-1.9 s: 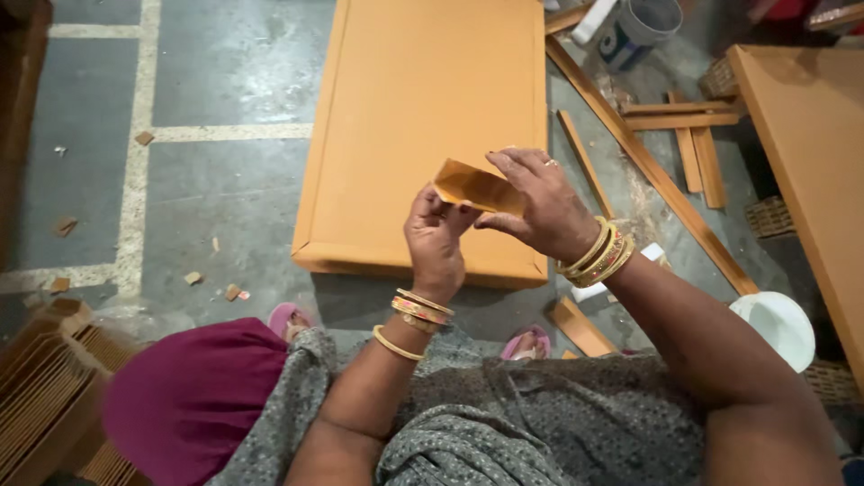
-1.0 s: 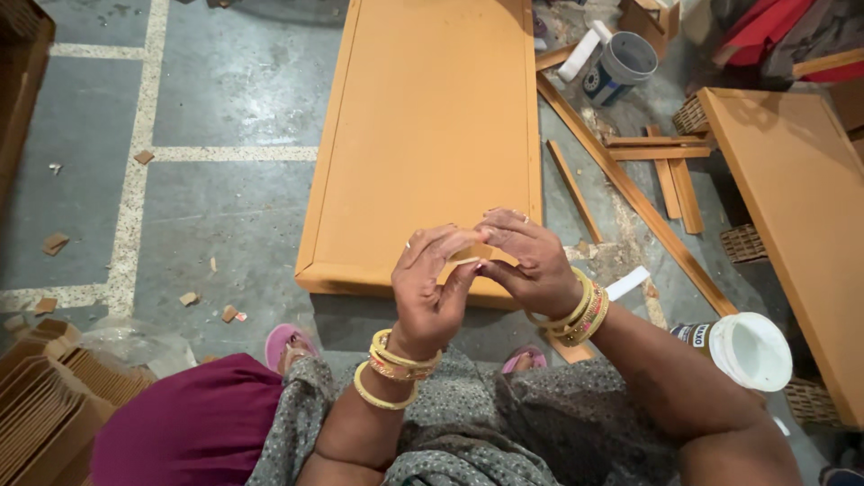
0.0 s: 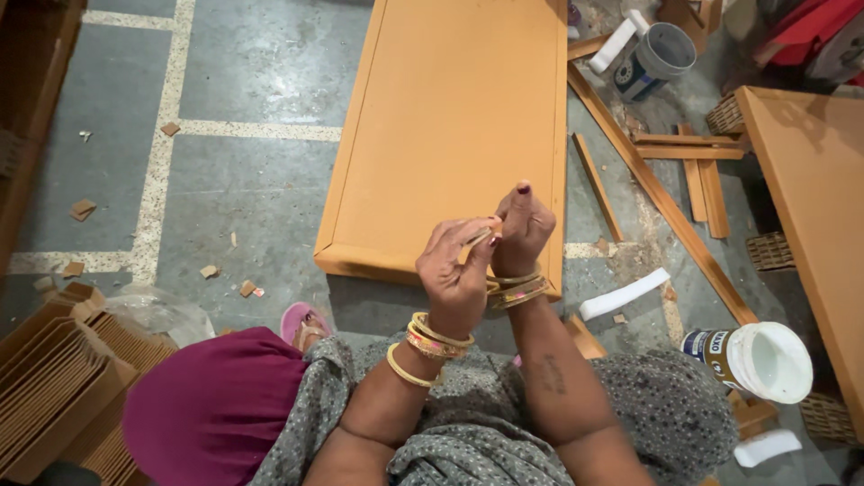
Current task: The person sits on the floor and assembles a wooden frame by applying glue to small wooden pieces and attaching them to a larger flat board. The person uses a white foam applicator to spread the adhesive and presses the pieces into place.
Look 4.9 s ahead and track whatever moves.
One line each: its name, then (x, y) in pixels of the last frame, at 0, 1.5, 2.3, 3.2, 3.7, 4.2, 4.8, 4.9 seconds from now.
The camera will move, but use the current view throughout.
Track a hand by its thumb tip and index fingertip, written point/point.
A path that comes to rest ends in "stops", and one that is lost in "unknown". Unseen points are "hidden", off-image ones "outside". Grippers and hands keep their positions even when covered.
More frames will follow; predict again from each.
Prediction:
long tan folded edging strip: (489, 232) (467, 218) (451, 215) (437, 205) (439, 184) (427, 179) (419, 141) (400, 126)
left hand: (489, 235)/(490, 218) (473, 209)/(469, 191) (449, 201)/(427, 162) (443, 200)/(444, 189) (468, 219)/(464, 200) (455, 215)/(456, 209) (456, 220)/(439, 175) (461, 225)/(457, 194)
right hand: (526, 185)/(504, 221) (478, 229)/(471, 214) (469, 243)/(461, 218) (465, 244)/(458, 218) (470, 236)/(462, 216) (457, 234)/(457, 226) (466, 243)/(458, 226) (464, 246)/(455, 232)

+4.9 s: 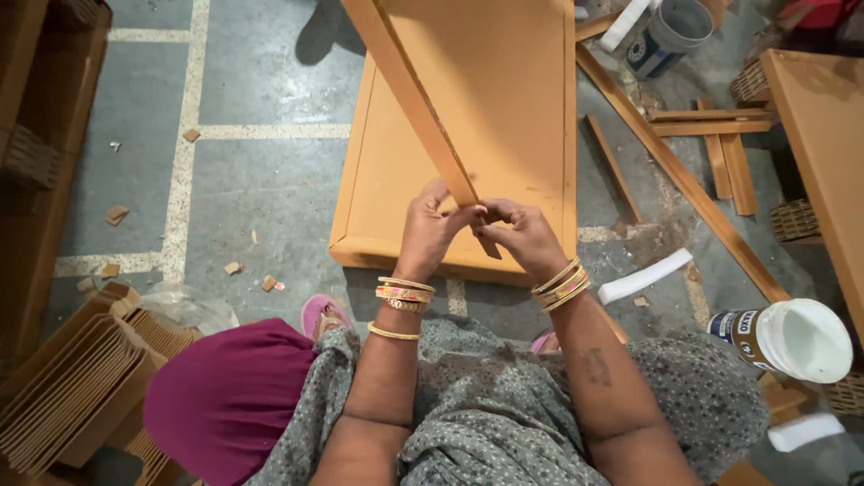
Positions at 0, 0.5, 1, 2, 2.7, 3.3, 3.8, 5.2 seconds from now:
long tan folded edging strip: (416, 105) (442, 108) (408, 121) (388, 108) (340, 145) (343, 139) (351, 137) (335, 141)
left hand: (478, 208)/(474, 176) (475, 197)/(473, 197) (454, 182)/(452, 174) (423, 163)/(400, 139) (334, 163)/(334, 163) (341, 162)/(340, 153) (361, 172)/(341, 166) (330, 182)/(335, 186)
right hand: (481, 229)/(472, 215) (469, 217)/(470, 216) (469, 231)/(468, 220) (461, 194)/(454, 185) (605, 180)/(609, 178) (579, 188)/(568, 193) (573, 187)/(566, 198) (567, 217)/(564, 227)

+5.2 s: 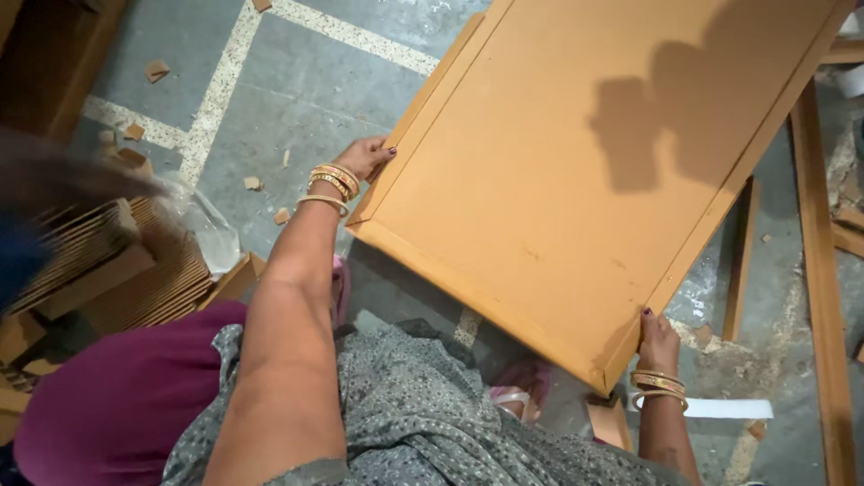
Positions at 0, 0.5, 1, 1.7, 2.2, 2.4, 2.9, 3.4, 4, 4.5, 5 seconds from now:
long tan folded edging strip: (414, 108) (425, 109) (431, 102) (442, 98) stops
left hand: (394, 151)/(397, 156) (422, 165)/(400, 156) (420, 167)/(405, 156) (425, 160)/(405, 143) (437, 143)/(407, 144) (447, 126)/(419, 121) (464, 79)/(440, 86) (431, 138)/(405, 144) (420, 149)/(392, 153) (419, 142)/(392, 157) (443, 106)/(418, 107)
right hand: (648, 310)/(638, 318) (654, 309)/(645, 307) (656, 304)/(646, 303) (651, 285)/(642, 291) (664, 278)/(667, 296) (673, 265)/(668, 267) (681, 237)/(679, 252) (664, 296)/(641, 314) (646, 296)/(640, 311) (640, 296)/(624, 304) (655, 263)/(645, 264)

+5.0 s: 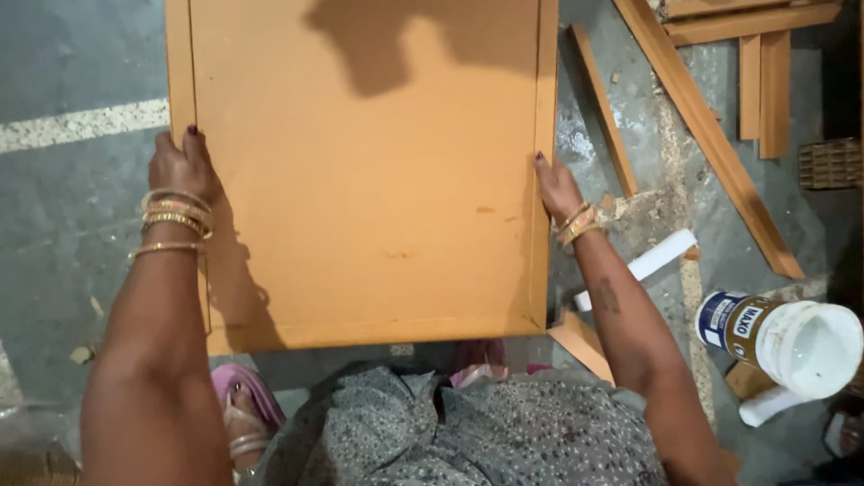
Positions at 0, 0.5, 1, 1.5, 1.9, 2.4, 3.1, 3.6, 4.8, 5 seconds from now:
left hand: (195, 132)/(175, 145) (202, 63)/(188, 82) (182, 43)/(168, 56) unknown
right hand: (540, 156)/(535, 156) (542, 76)/(546, 84) (538, 84)/(537, 79) outside outside (528, 206)/(522, 204) (543, 200)/(541, 207) (536, 192)/(538, 204) (537, 183)/(533, 188) (551, 209)/(542, 214)

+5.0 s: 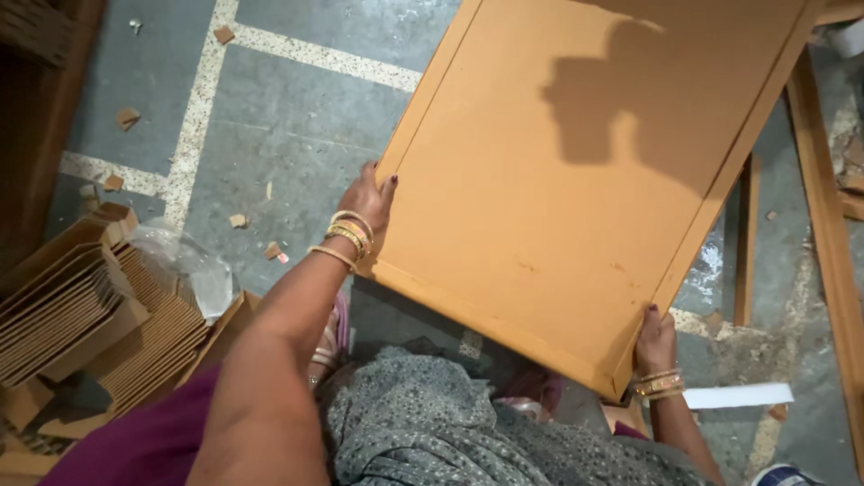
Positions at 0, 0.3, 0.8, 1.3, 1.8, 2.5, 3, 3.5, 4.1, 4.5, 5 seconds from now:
left hand: (394, 176)/(372, 161) (413, 118)/(397, 127) (424, 102)/(409, 87) (378, 202)/(366, 178) (421, 113)/(399, 114) (368, 191)/(349, 182) (390, 148)/(365, 154) (428, 91)/(411, 87) (362, 201)/(342, 197) (388, 121)/(367, 136) (403, 90)/(382, 96)
right hand: (655, 301)/(639, 305) (684, 242)/(663, 252) (688, 211)/(685, 226) (629, 307)/(633, 308) (670, 211)/(667, 230) (621, 282)/(623, 298) (637, 267)/(638, 276) (665, 191)/(675, 203) (622, 309)/(629, 318) (665, 263)/(661, 279) (682, 213)/(689, 229)

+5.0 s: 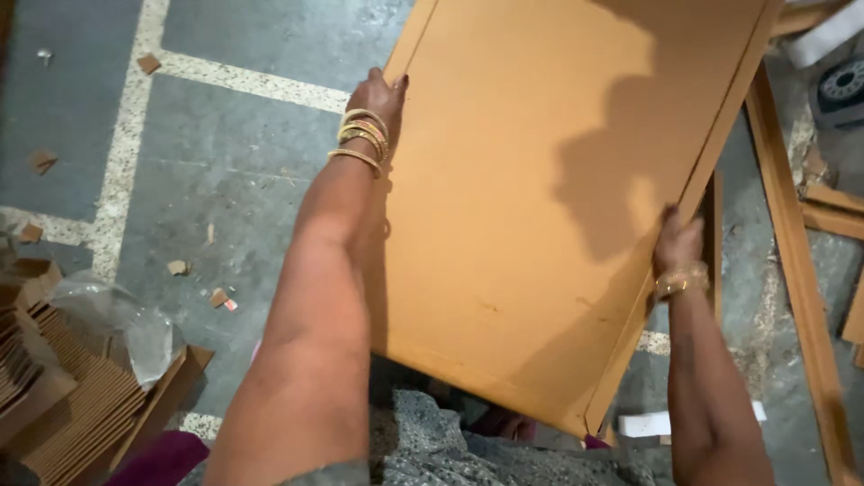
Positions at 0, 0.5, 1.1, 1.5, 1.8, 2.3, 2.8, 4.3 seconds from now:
left hand: (401, 78)/(379, 83) (363, 181)/(338, 188) (388, 104)/(364, 115) (408, 40)/(387, 56) (410, 41)/(389, 53) (403, 38)/(382, 50) (398, 42)/(377, 55) (347, 182)/(323, 156)
right hand: (670, 202)/(675, 217) (636, 298)/(636, 304) (671, 228)/(671, 248) (676, 178)/(672, 206) (676, 177)/(670, 196) (677, 172)/(676, 191) (671, 171)/(671, 197) (636, 287)/(637, 298)

